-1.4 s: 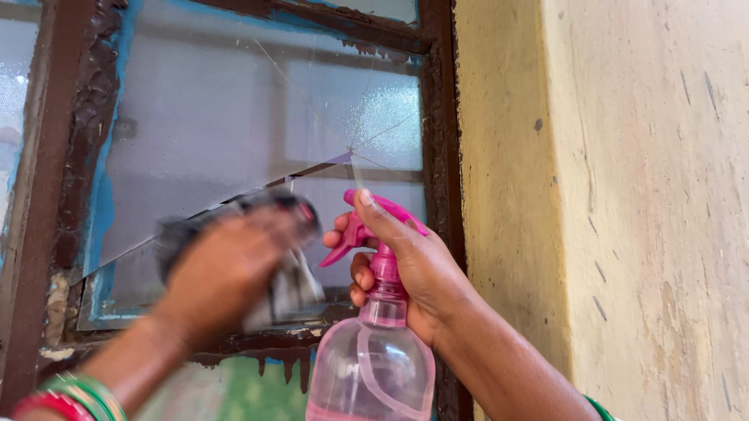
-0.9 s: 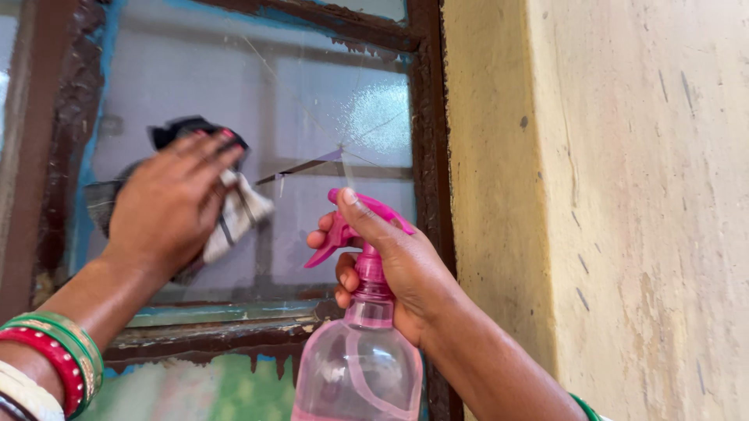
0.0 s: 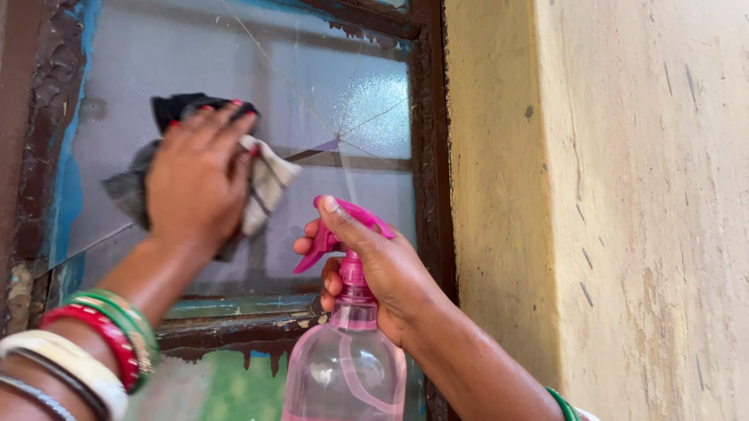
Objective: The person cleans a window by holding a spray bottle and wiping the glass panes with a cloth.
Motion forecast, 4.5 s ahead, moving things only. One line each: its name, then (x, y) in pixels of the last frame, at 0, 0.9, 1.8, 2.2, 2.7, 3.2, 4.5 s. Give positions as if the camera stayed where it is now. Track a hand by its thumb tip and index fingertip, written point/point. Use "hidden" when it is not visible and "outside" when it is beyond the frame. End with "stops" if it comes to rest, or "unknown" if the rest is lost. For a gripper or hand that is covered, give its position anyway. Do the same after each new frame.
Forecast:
pink spray bottle: (349, 333) (373, 334) (364, 325) (361, 330) (356, 324) (363, 318) (423, 313)
black and white checked cloth: (205, 175) (242, 181) (237, 212) (241, 217) (242, 213) (236, 187) (311, 230)
left hand: (250, 148)/(249, 115) (268, 150)/(269, 115) (290, 219)/(297, 170) (300, 221)/(301, 168) (295, 217)/(301, 182) (280, 181)/(280, 143) (353, 231)/(367, 204)
right hand: (327, 202)/(315, 229) (346, 214)/(339, 239) (343, 209)/(331, 232) (345, 214)/(332, 238) (346, 206)/(335, 230) (356, 201)/(342, 225) (412, 197)/(394, 221)

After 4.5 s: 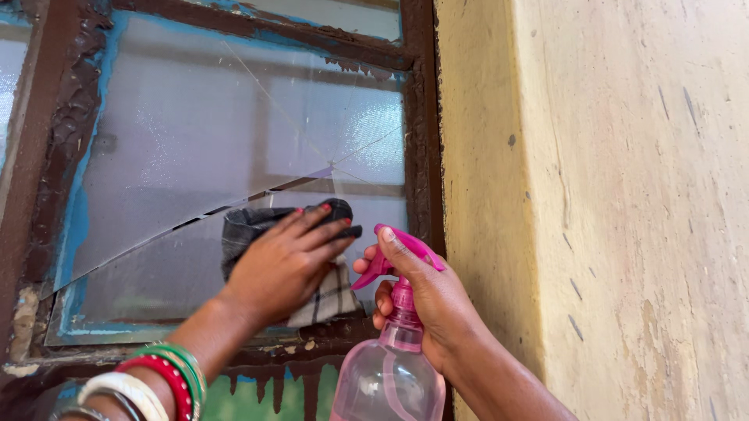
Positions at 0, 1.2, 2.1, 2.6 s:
pink spray bottle: (396, 347) outside outside outside
black and white checked cloth: (295, 260) (250, 268) (235, 386) outside
left hand: (337, 260)/(351, 233) (271, 248)/(282, 221) (290, 394)/(292, 335) outside/(273, 408)
right hand: (386, 229)/(371, 253) (407, 334)/(397, 358) (384, 391)/(369, 411) outside

